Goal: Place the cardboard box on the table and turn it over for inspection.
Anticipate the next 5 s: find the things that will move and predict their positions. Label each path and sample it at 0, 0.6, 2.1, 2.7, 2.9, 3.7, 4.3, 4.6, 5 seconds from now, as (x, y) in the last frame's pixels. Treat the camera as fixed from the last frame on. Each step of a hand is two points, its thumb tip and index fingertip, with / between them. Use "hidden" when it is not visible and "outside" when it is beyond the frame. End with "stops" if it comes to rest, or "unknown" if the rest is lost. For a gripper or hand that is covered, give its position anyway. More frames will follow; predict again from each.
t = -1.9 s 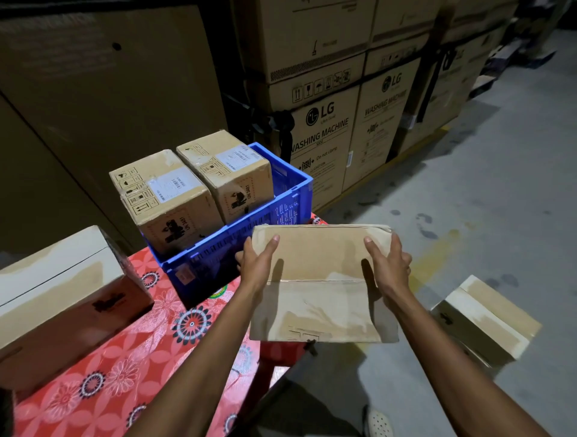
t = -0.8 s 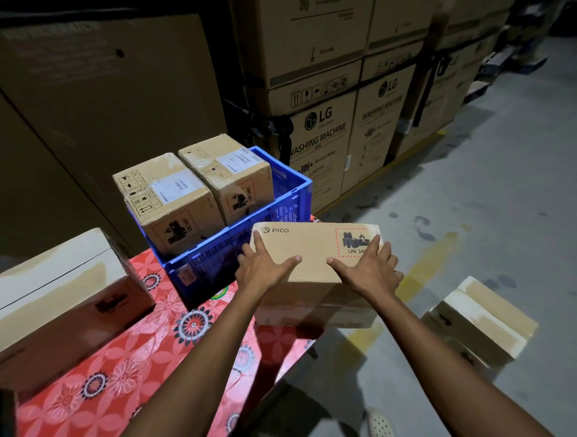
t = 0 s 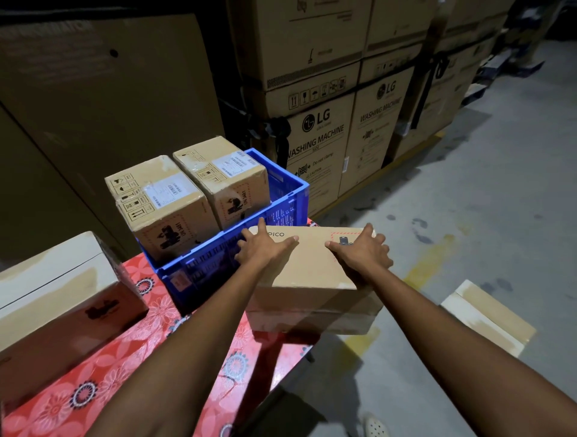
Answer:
PICO cardboard box: (313, 278) (315, 280) (310, 292) (312, 291) (311, 290) (331, 285) (330, 261) (323, 249) (333, 261)
left hand: (297, 238)/(259, 219) (297, 240)/(261, 226) (295, 299)/(253, 272) (298, 256)/(258, 240) (299, 255)/(258, 239) (297, 232)/(261, 224) (310, 235)/(289, 227) (315, 239)/(297, 231) (310, 240)/(315, 242)
right hand: (327, 242)/(371, 225) (338, 239)/(363, 230) (322, 299)/(360, 280) (331, 259)/(367, 249) (328, 260)/(371, 249) (372, 233)/(402, 239) (361, 246)/(361, 225) (343, 249)/(356, 216) (356, 237)/(366, 229)

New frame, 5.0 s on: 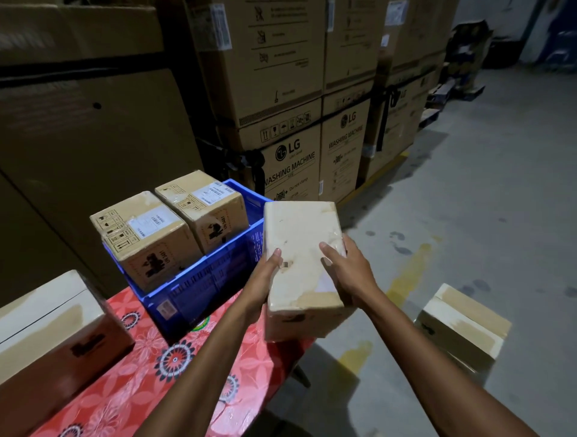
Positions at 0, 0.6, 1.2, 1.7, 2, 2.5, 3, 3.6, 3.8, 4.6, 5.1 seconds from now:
PICO cardboard box: (305, 268) (308, 282) (303, 280) (299, 275) (305, 274) (304, 261) (309, 283) (307, 278) (308, 264) (298, 260) (301, 262)
left hand: (282, 252)/(288, 254) (293, 279)/(285, 251) (287, 247)/(289, 241) (287, 241)/(292, 234) (293, 234)/(295, 231) (258, 228)/(277, 237) (271, 250)/(284, 252) (266, 217)/(286, 232) (265, 204)/(290, 216) (267, 239)/(272, 244) (287, 254)/(282, 241)
right hand: (320, 243)/(330, 238) (321, 278)/(330, 246) (312, 245)/(320, 240) (311, 235)/(315, 240) (319, 228)/(319, 238) (354, 235)/(337, 250) (348, 252)/(335, 262) (337, 215)/(316, 236) (341, 205)/(318, 225) (334, 239)/(321, 250) (315, 250)/(316, 246)

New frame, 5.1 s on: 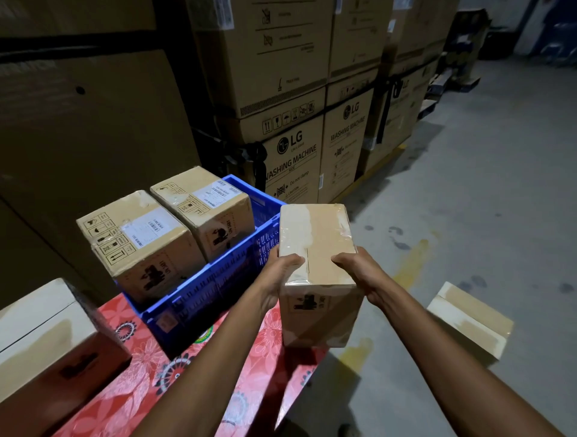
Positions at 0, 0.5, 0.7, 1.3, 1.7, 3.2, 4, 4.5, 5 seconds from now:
PICO cardboard box: (318, 273) (318, 272) (317, 272) (320, 270) (323, 285) (300, 327) outside outside outside
left hand: (304, 265)/(295, 249) (304, 246)/(296, 242) (302, 222)/(298, 226) (297, 214)/(295, 223) (285, 238)/(291, 244) (255, 384)/(244, 378) outside outside outside
right hand: (333, 261)/(332, 255) (328, 242)/(330, 244) (324, 219)/(328, 227) (333, 216)/(339, 231) (362, 235)/(346, 247) (331, 286)/(347, 276) (165, 384)/(182, 361) outside (55, 335)/(78, 312)

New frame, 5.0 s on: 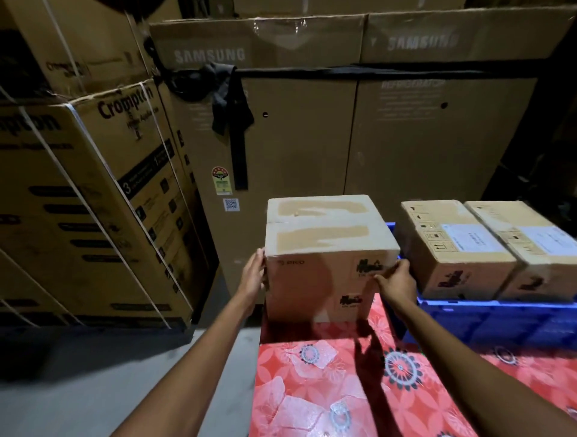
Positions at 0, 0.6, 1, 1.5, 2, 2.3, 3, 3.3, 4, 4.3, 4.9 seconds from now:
PICO cardboard box: (328, 243) (314, 240) stops
left hand: (260, 250)/(272, 249) (254, 246)/(272, 249) (257, 256)/(273, 258) (258, 258)/(272, 256) (257, 245)/(260, 251) (297, 249)/(285, 225) (391, 254)/(377, 211) outside unknown
right hand: (375, 276)/(392, 270) (381, 278)/(378, 266) (368, 285)/(365, 274) (368, 292)/(363, 279) (365, 284)/(374, 269) (348, 263)/(360, 225) (411, 268)/(439, 225) outside unknown

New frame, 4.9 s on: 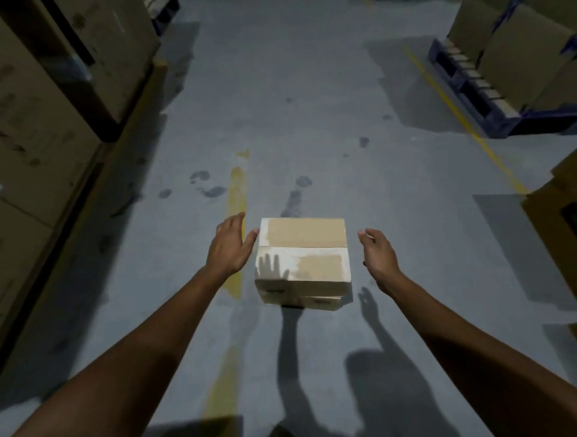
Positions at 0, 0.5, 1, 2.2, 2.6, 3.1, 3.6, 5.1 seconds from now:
PICO cardboard box: (303, 257) (304, 257) (314, 249) hidden hidden hidden hidden hidden
left hand: (255, 229)/(240, 214) (249, 249)/(259, 264) (175, 197)/(214, 212) unknown
right hand: (362, 232)/(365, 231) (355, 253)/(345, 262) (437, 190)/(399, 220) unknown

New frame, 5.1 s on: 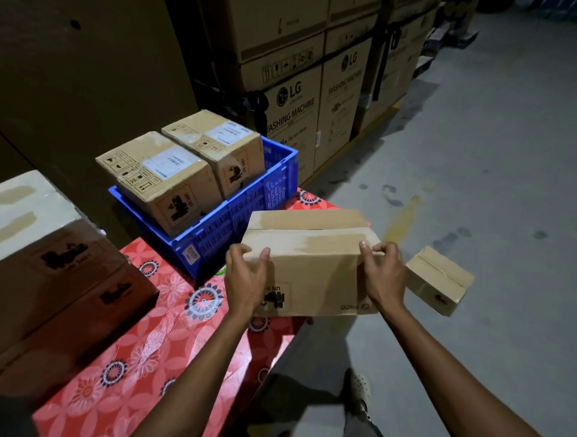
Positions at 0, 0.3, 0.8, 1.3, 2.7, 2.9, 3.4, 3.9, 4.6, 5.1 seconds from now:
PICO cardboard box: (310, 262) (306, 264) (307, 261) (307, 260) (314, 249) (311, 233) (308, 249) stops
left hand: (267, 250)/(251, 254) (271, 270)/(243, 257) (281, 266)/(244, 251) (283, 252)/(243, 224) (273, 205)/(239, 201) (257, 204)/(242, 209) (279, 226)/(240, 210) (287, 230)/(243, 204) (288, 203)/(251, 192) (289, 206)/(254, 197)
right hand: (364, 247)/(373, 256) (345, 270)/(357, 275) (328, 267)/(364, 247) (331, 245)/(365, 234) (363, 196)/(372, 206) (373, 201)/(379, 207) (340, 228)/(372, 221) (329, 232)/(373, 214) (336, 206)/(373, 206) (336, 207)/(377, 199)

